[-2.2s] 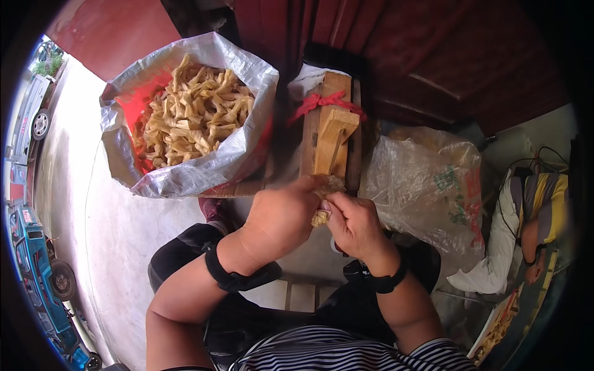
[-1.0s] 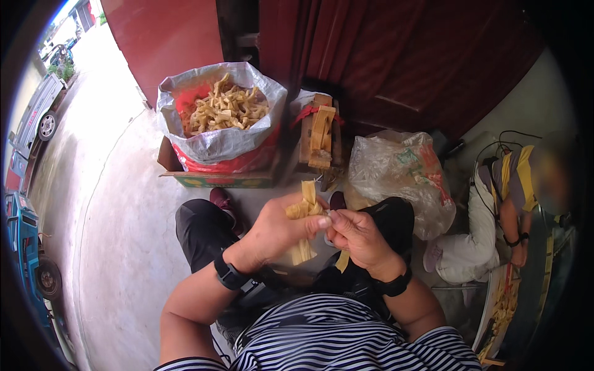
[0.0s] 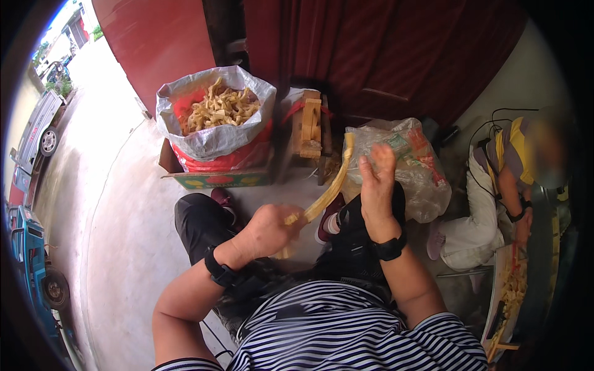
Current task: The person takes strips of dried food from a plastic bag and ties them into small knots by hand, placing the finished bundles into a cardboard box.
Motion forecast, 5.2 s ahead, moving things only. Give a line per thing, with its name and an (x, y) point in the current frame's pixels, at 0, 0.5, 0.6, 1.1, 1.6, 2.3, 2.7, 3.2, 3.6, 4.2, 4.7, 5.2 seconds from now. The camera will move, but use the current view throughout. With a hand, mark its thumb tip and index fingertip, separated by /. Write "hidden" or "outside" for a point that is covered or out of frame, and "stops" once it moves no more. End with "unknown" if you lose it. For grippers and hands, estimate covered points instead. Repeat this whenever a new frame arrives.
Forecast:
bunch of knotted yellow strips: (288, 232) (277, 237) (286, 239) hidden hidden (293, 176) (276, 109) (292, 129) (292, 136) (287, 139) (301, 146) (292, 142)
short yellow dried food strip: (332, 190) (329, 214) (328, 219) (339, 222) (307, 190) (310, 161) (310, 113) (310, 130) (309, 136) (315, 132) (320, 128) (309, 136)
left hand: (304, 222)/(303, 223) (299, 217)/(302, 221) (301, 216)/(308, 227) (329, 232)/(334, 216) (296, 211)/(288, 206) (307, 168)/(309, 162) (286, 96)/(291, 99) (304, 124)/(305, 127) (305, 132)/(303, 134) (298, 134)/(295, 138) (311, 135)/(316, 140) (301, 130)/(301, 132)
right hand: (365, 157)/(376, 145) (309, 221)/(323, 215) (308, 227)/(323, 220) (330, 193)/(329, 209) (329, 173)/(321, 179) (312, 162)/(310, 169) (320, 111)/(316, 115) (314, 129)/(314, 133) (311, 136)/(310, 141) (320, 142)/(322, 143) (324, 124)/(320, 124) (315, 136)/(314, 137)

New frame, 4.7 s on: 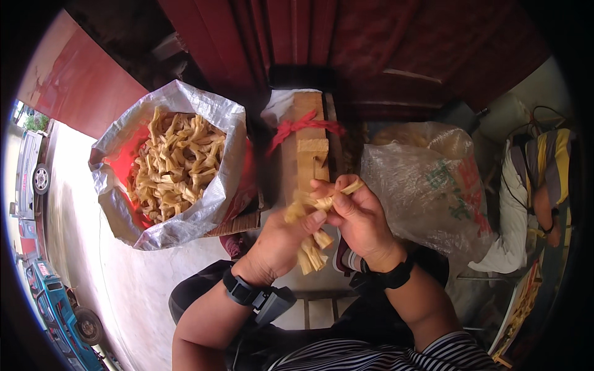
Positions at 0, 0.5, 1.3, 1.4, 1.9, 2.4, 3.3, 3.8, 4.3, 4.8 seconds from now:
clear plastic bag with green and red print: (425, 188) (425, 188) (425, 188) (425, 188) (425, 188) (425, 188) (442, 192) (435, 191) (429, 192) (427, 188)
bunch of knotted yellow strips: (304, 232) (289, 210) (284, 205) (285, 204) (249, 185) hidden hidden hidden hidden hidden
short yellow dried food strip: (334, 196) (316, 191) hidden hidden hidden hidden hidden hidden hidden hidden
left hand: (320, 214)/(327, 208) (301, 188)/(302, 186) (285, 180)/(295, 177) (272, 172)/(296, 176) (258, 170)/(255, 152) (192, 172)/(187, 149) (397, 214)/(371, 203) (400, 229)/(393, 198) (392, 236)/(394, 206) (378, 237)/(394, 215)
right hand: (342, 194)/(334, 187) (325, 189)/(324, 187) (361, 145)/(366, 133) (365, 150)/(369, 136) (334, 201)/(334, 193) (362, 179)/(361, 166) (499, 193)/(500, 188) (462, 187)/(464, 183) (434, 199)/(437, 172) (408, 217)/(412, 192)

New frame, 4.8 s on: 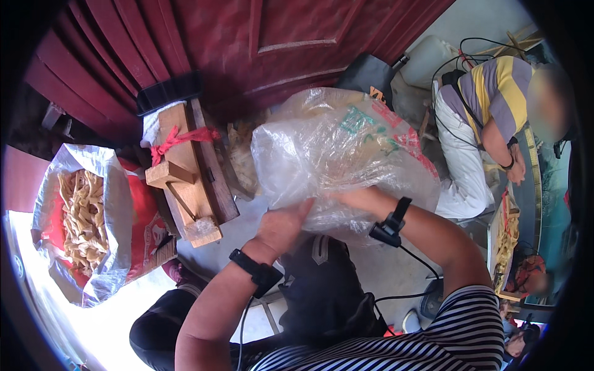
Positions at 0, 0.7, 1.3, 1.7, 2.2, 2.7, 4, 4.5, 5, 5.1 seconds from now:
clear plastic bag with green and red print: (342, 160) (332, 161) (322, 162) (308, 130) (283, 135) (295, 150) (329, 165) stops
long yellow dried food strip: hidden hidden hidden hidden hidden (324, 172) (217, 291) (245, 307) outside (191, 365)
left hand: (298, 229)/(308, 201) (292, 233)/(304, 218) (278, 242)/(284, 230) (260, 232)/(272, 219) (237, 246)/(251, 228) (217, 256)/(224, 239) (204, 331)/(199, 292) (183, 317)/(177, 294) (78, 354)/(55, 300) (88, 342)/(80, 296)
right hand: (328, 197)/(326, 168) (325, 194)/(321, 184) (313, 198)/(306, 189) (305, 97)/(305, 87) (277, 146)/(271, 122) (349, 185)/(332, 174) (266, 317)/(250, 297) (259, 330)/(232, 312) (217, 363)/(214, 347) (186, 345)/(181, 330)

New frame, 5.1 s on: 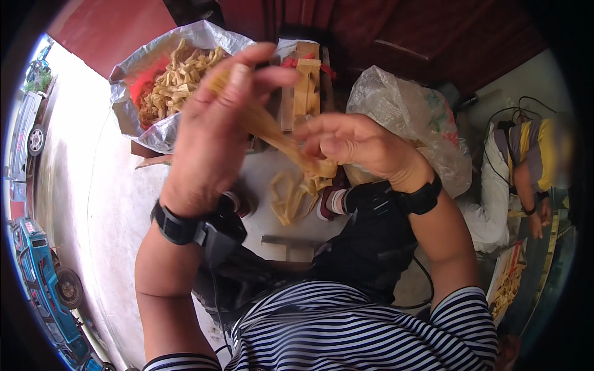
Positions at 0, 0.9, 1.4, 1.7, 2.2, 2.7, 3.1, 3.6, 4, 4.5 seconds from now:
long yellow dried food strip: (306, 162) (301, 140) (303, 137) (303, 147) (305, 148) (305, 133) (307, 139) (315, 114) (327, 135) (321, 144)
small bunch of knotted yellow strips: hidden hidden hidden hidden hidden hidden hidden hidden (268, 111) (288, 169)
left hand: (252, 69)/(275, 50) (311, 160)/(323, 146) (298, 133)/(305, 119) (295, 151)/(301, 143) (301, 128)/(307, 129) (287, 117)/(293, 113) (299, 135)/(294, 128) (294, 103)/(294, 105) (285, 106)/(280, 109) (332, 181)/(331, 177)
right hand: (319, 140)/(300, 145) (305, 124)/(308, 136) (313, 125)/(309, 128) (307, 136)/(310, 137) (311, 134)/(294, 154) (318, 136)/(317, 162) (317, 139)/(317, 154) (326, 113)/(333, 118) (320, 110)/(331, 108) (314, 122)/(320, 129)

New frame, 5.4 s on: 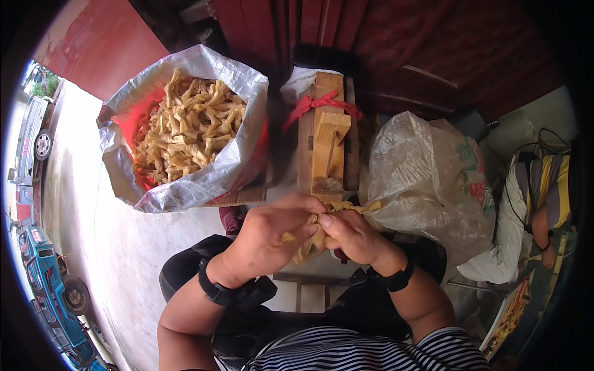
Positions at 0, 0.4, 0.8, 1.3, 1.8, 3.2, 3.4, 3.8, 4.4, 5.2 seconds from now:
long yellow dried food strip: (320, 232) (317, 215) (335, 186) (322, 223) (321, 233) (313, 221) (321, 202) (307, 221) (328, 225) (311, 222)
small bunch of knotted yellow strips: (288, 238) (267, 211) (282, 180) (290, 190) hidden (269, 210) (278, 183) (269, 155) hidden hidden
left hand: (312, 230)/(314, 224) (310, 216)/(305, 206) (314, 176)/(312, 176) (308, 191)/(314, 182) (328, 255)/(325, 236) (303, 215)/(296, 209) (308, 181)/(304, 179) (281, 143)/(270, 143) (350, 267)/(360, 268) (301, 232)/(308, 216)
right hand: (321, 217)/(318, 238) (333, 212)/(331, 242) (345, 178)/(353, 177) (317, 201)/(332, 193) (320, 237)/(309, 220) (326, 223)/(328, 233) (344, 187)/(349, 189) (340, 174)/(355, 172) (331, 241)/(348, 236) (319, 214)/(317, 211)

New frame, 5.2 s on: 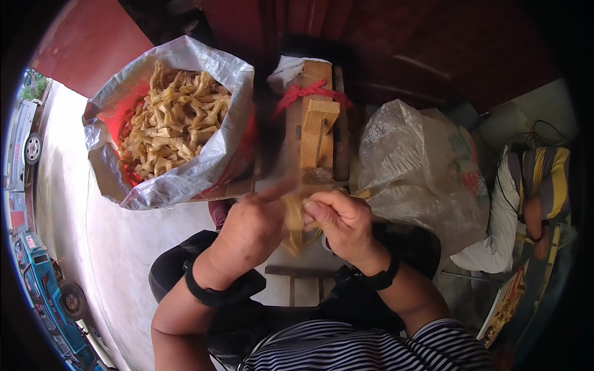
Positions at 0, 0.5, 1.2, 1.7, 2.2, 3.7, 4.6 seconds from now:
long yellow dried food strip: (299, 215) (306, 240) (312, 207) (322, 197) (328, 244) (313, 215) (321, 244)
small bunch of knotted yellow strips: hidden hidden (265, 193) (263, 164) (306, 275) (260, 213) (301, 248)
left hand: (290, 225)/(296, 209) (296, 228)/(300, 225) (292, 189)/(290, 188) (288, 156)/(286, 159) (339, 281)/(347, 261) (299, 209)/(292, 204) (326, 248)/(324, 256)
right hand: (307, 206)/(305, 203) (307, 216)/(294, 235) (324, 190)/(325, 196) (333, 166)/(338, 154) (331, 202)/(325, 202) (315, 206)/(313, 212) (319, 214)/(310, 203)

